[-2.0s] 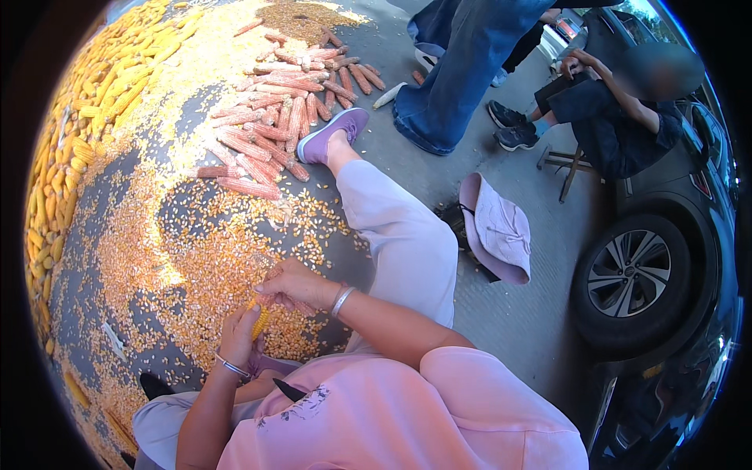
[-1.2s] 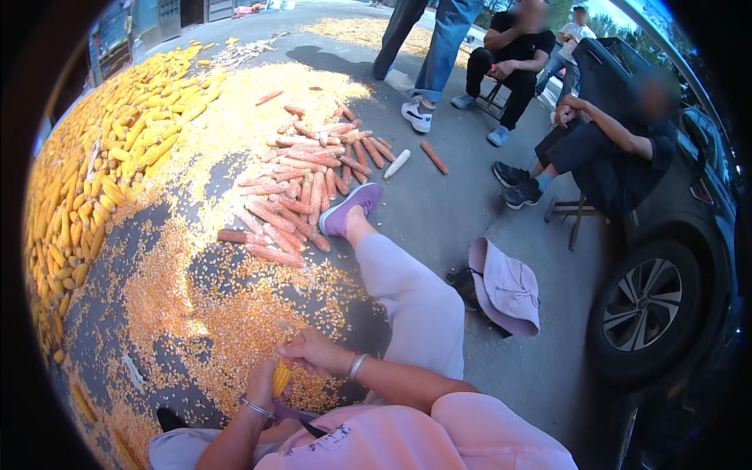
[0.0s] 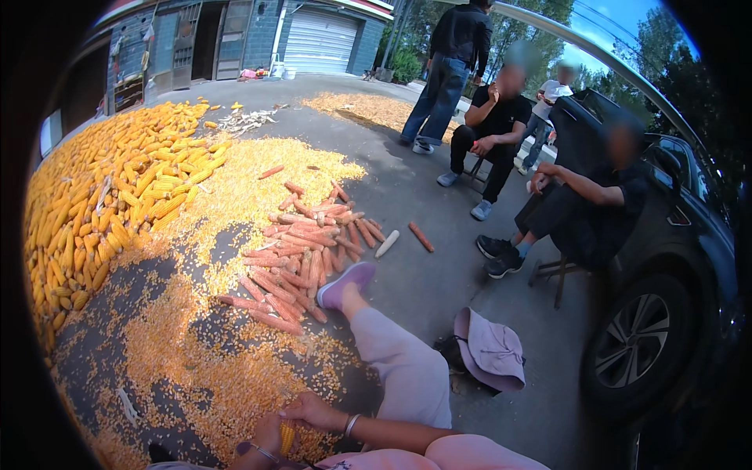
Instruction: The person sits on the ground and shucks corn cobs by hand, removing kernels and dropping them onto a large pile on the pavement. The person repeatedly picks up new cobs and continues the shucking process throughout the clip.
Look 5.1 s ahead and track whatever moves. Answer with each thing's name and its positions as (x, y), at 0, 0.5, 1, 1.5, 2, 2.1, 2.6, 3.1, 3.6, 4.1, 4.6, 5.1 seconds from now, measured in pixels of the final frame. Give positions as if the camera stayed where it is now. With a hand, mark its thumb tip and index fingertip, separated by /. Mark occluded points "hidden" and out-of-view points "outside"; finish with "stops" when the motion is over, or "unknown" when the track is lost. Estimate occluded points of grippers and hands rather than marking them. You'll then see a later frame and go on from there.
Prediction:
partly shelled yellow corn ear: (287, 434) (287, 430) (284, 430) (283, 429) (288, 419) (287, 418) (286, 421) (288, 417) (287, 408) (296, 428) (303, 434) (289, 416)
bare reddish corn cob: hidden hidden hidden (295, 403) (305, 388) (305, 388) (304, 391) (302, 392) (308, 383) (295, 417) (276, 411) (310, 403)
left hand: (276, 415)/(289, 425) (280, 411)/(292, 414) (276, 411)/(288, 415) (278, 412)/(288, 410) (279, 408)/(290, 402) (278, 408)/(289, 401) (282, 411)/(287, 406) (282, 411)/(286, 409) (294, 416)/(295, 416) (311, 431)/(311, 422) (306, 446)/(291, 437) (303, 428)/(294, 423)
right hand: (281, 412)/(289, 421) (284, 400)/(293, 415) (282, 404)/(290, 414) (284, 405)/(286, 407) (289, 391)/(291, 396) (289, 391)/(290, 394) (286, 395)/(288, 394) (285, 395)/(289, 399) (291, 385)/(292, 388) (284, 428)/(294, 415) (269, 416)/(292, 418) (288, 391)/(298, 402)

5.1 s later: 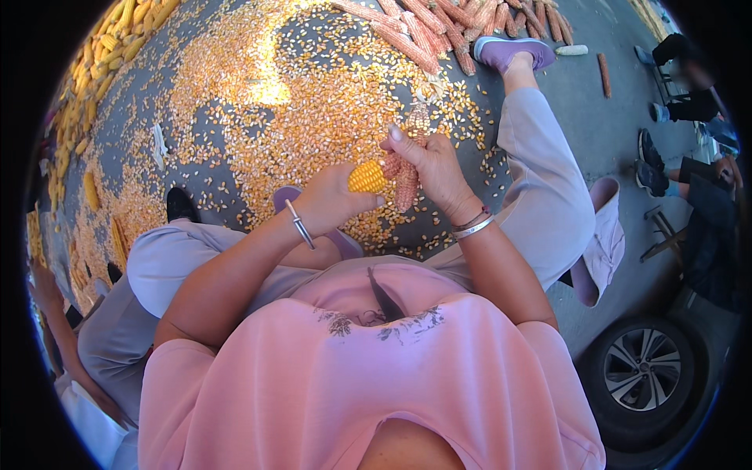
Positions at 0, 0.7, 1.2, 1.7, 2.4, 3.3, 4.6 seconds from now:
partly shelled yellow corn ear: (369, 175) (365, 170) (365, 185) (369, 175) (359, 205) (356, 198) (360, 192)
bare reddish corn cob: (410, 168) (422, 152) (412, 147) (401, 148) (397, 155) (406, 149) (405, 148)
left hand: (380, 202)/(369, 187) (370, 171)/(373, 174) (368, 168)/(361, 188) (367, 171)/(368, 179) (362, 166)/(374, 189) (371, 179)/(378, 171) (373, 178)/(377, 176)
right hand: (389, 138)/(391, 159) (390, 144)/(396, 146) (379, 146)/(388, 148) (373, 153)/(378, 152) (370, 159)/(371, 152) (377, 158)/(379, 144) (379, 144)/(388, 147)

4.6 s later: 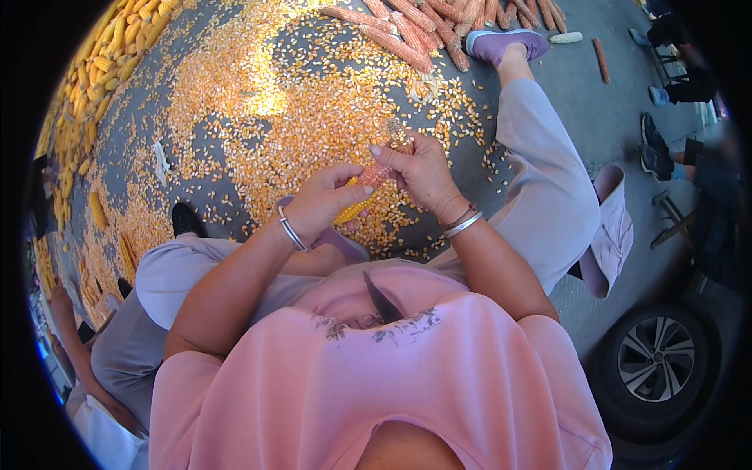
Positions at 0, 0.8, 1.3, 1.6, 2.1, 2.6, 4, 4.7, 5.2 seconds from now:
partly shelled yellow corn ear: (358, 197) (340, 166) (341, 177) (354, 172) (364, 186) (544, 201) (512, 81) (458, 70) (420, 76)
bare reddish corn cob: (402, 150) (409, 122) (409, 122) (409, 122) (409, 122) (409, 122) (409, 122) hidden hidden
left hand: (371, 183)/(376, 181) (334, 145)/(349, 156) (339, 154)/(345, 155) (340, 146)/(346, 158) (362, 147)/(358, 154) (548, 102)/(526, 149) (490, 46)/(496, 71) (427, 52)/(437, 66) (388, 71)/(403, 81)
right hand: (375, 148)/(384, 151) (357, 163)/(357, 164) (346, 174)/(344, 160) (351, 170)/(354, 162) (371, 196)/(372, 152) (599, 274)/(551, 139) (514, 88)/(503, 63) (458, 85)/(452, 56) (420, 89)/(408, 64)

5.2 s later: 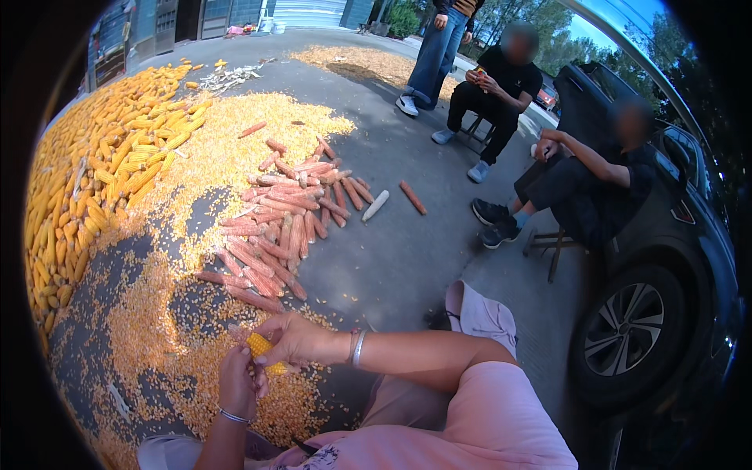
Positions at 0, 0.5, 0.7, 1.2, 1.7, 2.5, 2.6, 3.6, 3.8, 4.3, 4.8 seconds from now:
partly shelled yellow corn ear: (261, 348) (253, 358) (250, 353) (257, 362) (255, 364) (256, 371) (256, 371) (257, 376) (257, 377) stops
left hand: (245, 350)/(255, 351) (244, 363)/(253, 360) (239, 359)/(248, 361) (245, 364)/(254, 369) (241, 369)/(249, 372) (242, 375)/(248, 379) (241, 375)/(248, 380) (251, 383)/(253, 384) (248, 388)/(257, 381) (239, 373)/(254, 380) (248, 376)/(262, 379)
right hand: (260, 362)/(252, 343) (257, 374)/(248, 358) (255, 371)/(248, 358) (259, 380)/(249, 361) (254, 374)/(250, 370) (259, 385)/(249, 375) (258, 384)/(248, 374) (265, 392)/(249, 370) (266, 393)/(249, 368) (267, 397)/(250, 377) (270, 398)/(251, 379)

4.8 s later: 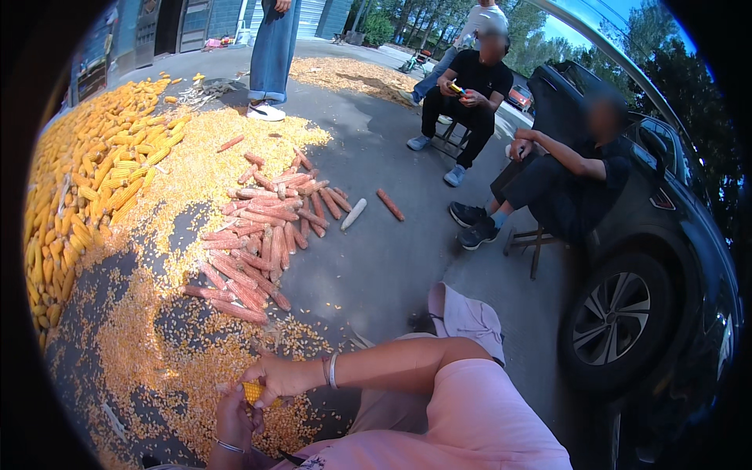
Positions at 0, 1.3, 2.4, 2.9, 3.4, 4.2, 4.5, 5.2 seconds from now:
right hand: (260, 407)/(240, 389) (256, 404)/(246, 393) (265, 410)/(258, 392) (259, 407)/(255, 389) (262, 406)/(256, 390) (256, 406)/(252, 388) stops

